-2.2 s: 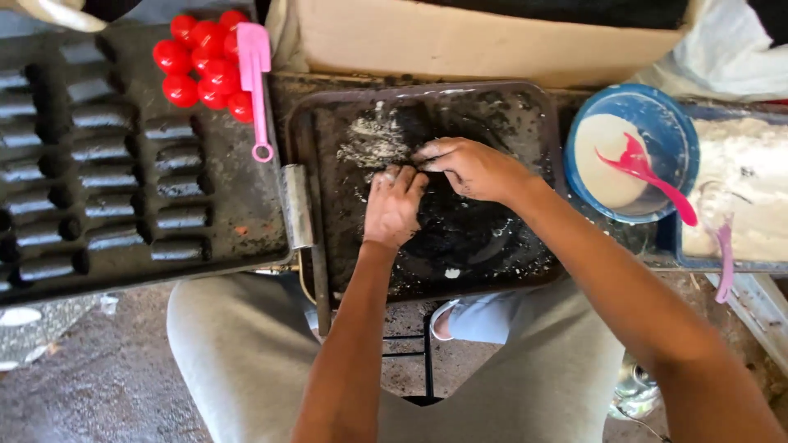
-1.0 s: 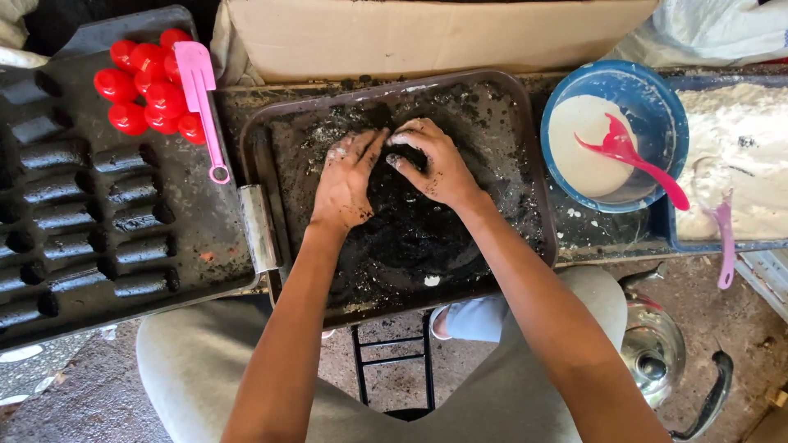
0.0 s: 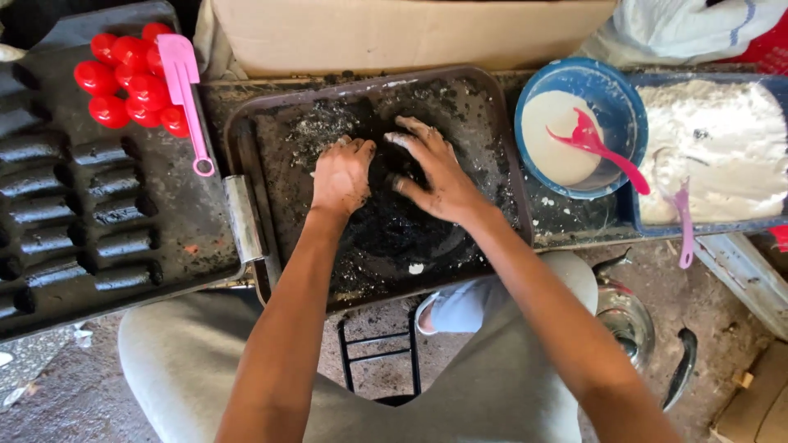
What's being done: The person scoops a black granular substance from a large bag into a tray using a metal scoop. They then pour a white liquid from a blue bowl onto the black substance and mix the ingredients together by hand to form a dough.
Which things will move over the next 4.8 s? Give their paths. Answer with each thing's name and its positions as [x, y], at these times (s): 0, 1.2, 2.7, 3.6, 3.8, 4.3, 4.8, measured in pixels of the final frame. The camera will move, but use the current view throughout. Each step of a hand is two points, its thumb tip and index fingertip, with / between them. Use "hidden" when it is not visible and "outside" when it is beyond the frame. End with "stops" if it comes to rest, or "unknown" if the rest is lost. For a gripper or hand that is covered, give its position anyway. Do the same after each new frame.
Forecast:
black granular dough: [388, 185] [405, 174] [394, 189] [396, 200] [396, 189] [404, 172] [404, 172]
left hand: [368, 168]/[370, 156] [380, 191]/[402, 118] [360, 156]/[328, 116] [391, 178]/[374, 133] [384, 178]/[376, 141] [313, 116]/[354, 96] [392, 148]/[399, 112]
right hand: [395, 182]/[386, 139] [402, 176]/[395, 153] [420, 253]/[415, 180] [409, 232]/[409, 184] [423, 218]/[405, 175] [400, 182]/[394, 166] [389, 189]/[386, 178]

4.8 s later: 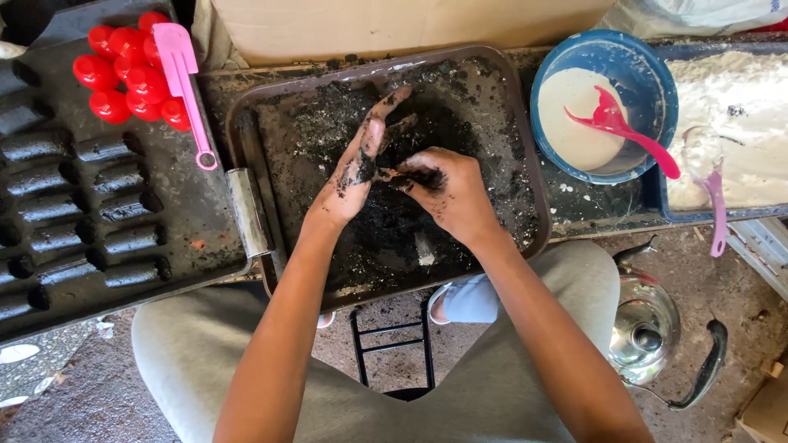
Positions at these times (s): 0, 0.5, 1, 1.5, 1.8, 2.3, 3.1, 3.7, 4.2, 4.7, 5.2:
left hand: [397, 137]/[406, 97] [405, 162]/[422, 106] [437, 194]/[450, 131] [400, 168]/[417, 107] [444, 213]/[461, 146] [391, 173]/[378, 103] [332, 138]/[392, 94] [354, 136]/[409, 118] [402, 144]/[411, 120] [417, 176]/[410, 76] [422, 211]/[452, 109]
right hand: [397, 180]/[393, 169] [413, 184]/[409, 180] [404, 202]/[405, 203] [428, 167]/[413, 186] [413, 197]/[412, 181] [426, 180]/[424, 182] [423, 172]/[417, 166] [410, 184]/[404, 163] [438, 157]/[431, 147] [403, 203]/[419, 147] [408, 199]/[388, 188]

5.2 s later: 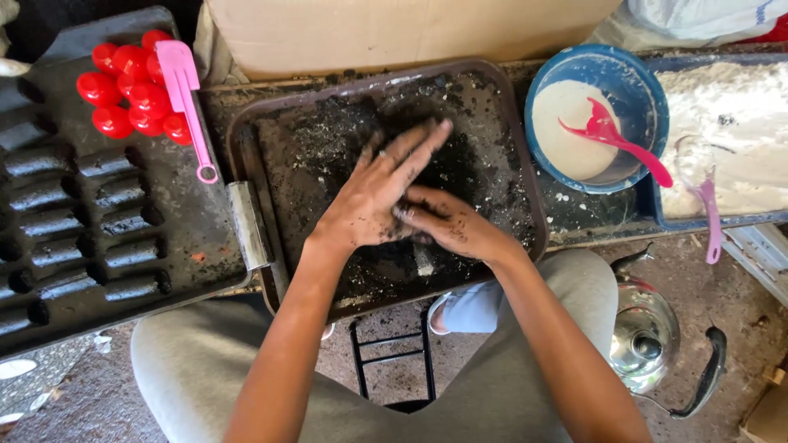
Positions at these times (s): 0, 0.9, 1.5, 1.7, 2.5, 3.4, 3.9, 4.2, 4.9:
black granular dough: [412, 178] [367, 162] [367, 153] [366, 150] [370, 162] [382, 168] [391, 196] [389, 186] [390, 178]
left hand: [418, 225]/[444, 127] [361, 171]/[336, 108] [357, 160]/[345, 118] [365, 157]/[352, 126] [380, 161]/[366, 125] [369, 160]/[370, 148] [385, 231]/[392, 156] [376, 204]/[384, 166] [374, 201]/[379, 166]
right hand: [403, 214]/[384, 203] [369, 166]/[369, 97] [355, 159]/[353, 130] [351, 153]/[347, 120] [381, 140]/[366, 111] [396, 153]/[400, 157] [410, 204]/[399, 168] [407, 190]/[401, 167] [415, 184]/[398, 153]

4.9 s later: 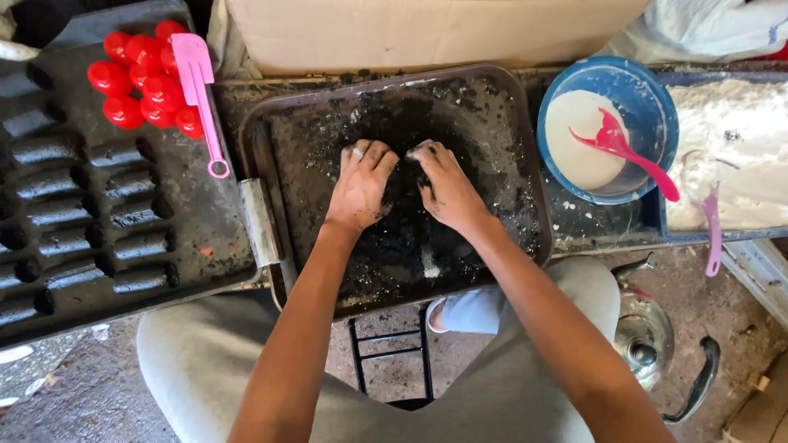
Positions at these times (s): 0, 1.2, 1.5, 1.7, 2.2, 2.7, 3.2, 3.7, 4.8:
black granular dough: [404, 182] [389, 173] [386, 170] [387, 174] [401, 215] [403, 191] [405, 180] [417, 195] [399, 173]
left hand: [383, 203]/[392, 169] [377, 201]/[373, 146] [377, 198]/[372, 147] [380, 197]/[377, 145] [389, 240]/[407, 174] [385, 207]/[396, 166] [397, 170]/[391, 165] [366, 259]/[399, 174] [368, 193]/[391, 136]
right hand: [426, 189]/[413, 157] [409, 181]/[400, 142] [399, 168]/[399, 148] [405, 175]/[397, 148] [422, 249]/[407, 178] [430, 203]/[417, 168] [412, 170]/[421, 173] [459, 254]/[448, 170] [405, 185]/[416, 165]

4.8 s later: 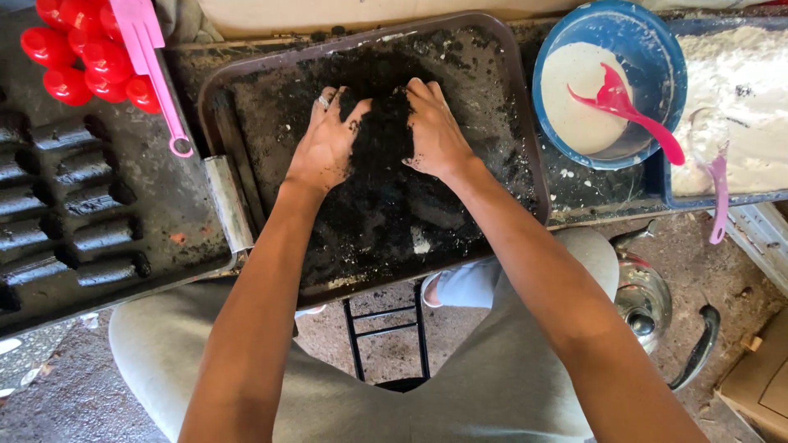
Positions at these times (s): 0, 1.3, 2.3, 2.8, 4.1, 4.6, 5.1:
black granular dough: [382, 141] [397, 160] [389, 157] [378, 133] [365, 141] [363, 121] [370, 129]
left hand: [350, 166]/[371, 100] [392, 172]/[392, 128] [363, 162]/[345, 110] [360, 116]/[325, 66] [362, 117]/[335, 79] [345, 132]/[355, 60] [352, 152]/[354, 99]
right hand: [388, 155]/[400, 132] [387, 221]/[420, 146] [411, 188]/[422, 141] [413, 54]/[424, 27] [386, 126]/[391, 131] [380, 163]/[372, 70] [391, 151]/[381, 110]

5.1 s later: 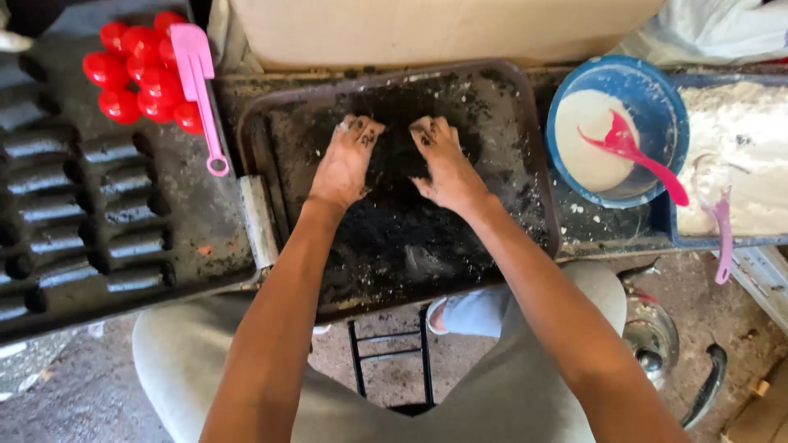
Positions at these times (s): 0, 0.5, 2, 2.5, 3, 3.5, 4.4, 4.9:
black granular dough: [394, 160] [393, 169] [385, 178] [383, 176] [383, 182] [383, 183] [344, 192] [340, 199]
left hand: [374, 180]/[380, 133] [388, 165]/[381, 147] [370, 216]/[320, 154] [375, 198]/[331, 145] [374, 198]/[337, 152] [375, 194]/[339, 153] [321, 166]/[314, 151] [317, 168]/[314, 157]
right hand: [412, 182]/[406, 144] [405, 156]/[414, 163] [418, 171]/[408, 134] [414, 169]/[407, 136] [413, 173]/[405, 140] [415, 174]/[406, 142] [344, 199]/[335, 173] [341, 193]/[340, 175]

